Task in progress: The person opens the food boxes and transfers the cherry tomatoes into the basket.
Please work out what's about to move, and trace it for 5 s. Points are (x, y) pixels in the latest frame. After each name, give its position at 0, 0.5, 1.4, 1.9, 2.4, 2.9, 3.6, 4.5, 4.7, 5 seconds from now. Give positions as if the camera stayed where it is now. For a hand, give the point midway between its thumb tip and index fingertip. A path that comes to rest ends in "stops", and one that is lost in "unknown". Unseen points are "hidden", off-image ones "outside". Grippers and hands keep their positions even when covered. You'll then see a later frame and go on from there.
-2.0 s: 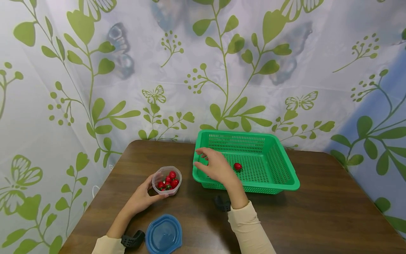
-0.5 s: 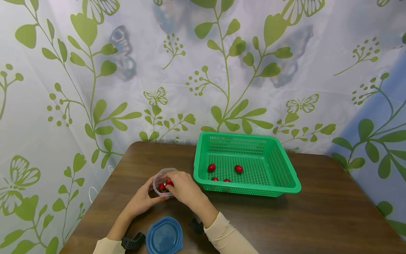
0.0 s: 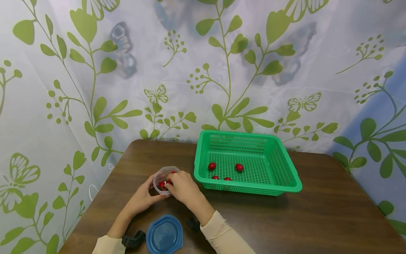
small red cherry tomato: hidden hidden hidden hidden hidden hidden (169, 177) (194, 152) (203, 149) (216, 146)
right hand: (168, 185) (169, 186) (164, 185) (167, 182) (163, 186) (161, 187) (163, 180) (193, 157) (201, 153) (214, 148)

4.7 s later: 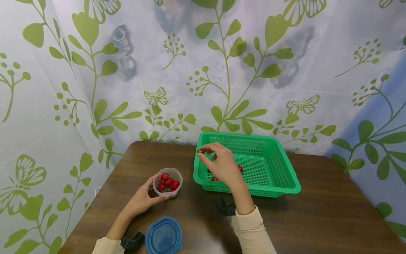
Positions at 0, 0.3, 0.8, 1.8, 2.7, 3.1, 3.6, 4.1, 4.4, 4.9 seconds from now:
small red cherry tomato: (202, 151) (215, 148) (235, 146) (223, 176) stops
right hand: (201, 154) (214, 150) (232, 146) (218, 150) (179, 168) (173, 174) (169, 178) (168, 183) (164, 183) (161, 187)

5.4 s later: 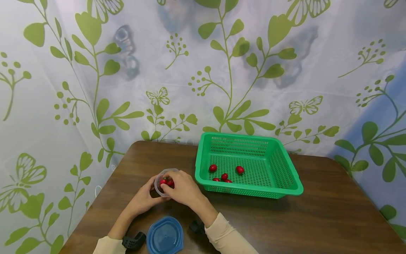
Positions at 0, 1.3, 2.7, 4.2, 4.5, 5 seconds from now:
small red cherry tomato: (169, 181) (211, 153) hidden (212, 174) stops
right hand: (164, 183) (212, 154) (184, 166) (169, 191) stops

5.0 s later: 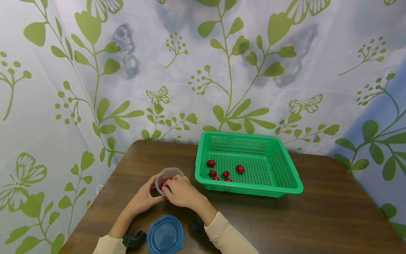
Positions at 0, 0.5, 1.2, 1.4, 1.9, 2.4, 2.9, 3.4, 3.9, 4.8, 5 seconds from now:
small red cherry tomato: hidden hidden (168, 177) (172, 172) (185, 162) (200, 157) (217, 151) hidden hidden (222, 153) (222, 153)
right hand: (168, 193) (164, 189) (168, 179) (172, 175) (186, 166) (201, 158) (217, 153) (220, 152) (212, 156) (191, 163) (187, 166)

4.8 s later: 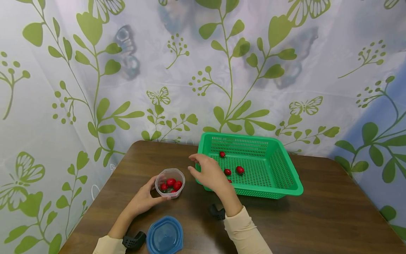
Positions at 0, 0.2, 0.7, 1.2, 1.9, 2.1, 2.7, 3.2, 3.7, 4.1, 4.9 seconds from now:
red fruit with green top: (164, 187) (164, 187) (164, 187) (164, 187) (164, 187) (164, 187) (163, 185) (162, 185) (162, 185) (162, 184) (171, 169)
right hand: (191, 164) (187, 167) (177, 173) (169, 182) (170, 186) (170, 186) (168, 187) (166, 185) (164, 185) (163, 185) (173, 171)

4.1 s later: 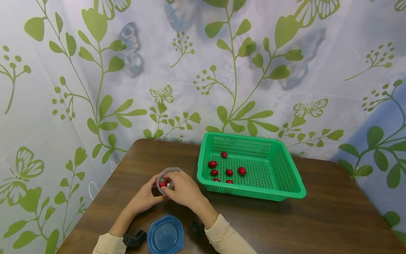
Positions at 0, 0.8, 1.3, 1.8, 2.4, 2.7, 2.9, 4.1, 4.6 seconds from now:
red fruit with green top: (164, 183) (174, 169) (178, 165) (187, 161) (206, 154) (217, 150) (227, 148) (255, 147) (245, 166)
right hand: (165, 185) (175, 171) (180, 167) (189, 164) (209, 157) (220, 152) (231, 150) (259, 147) (258, 148)

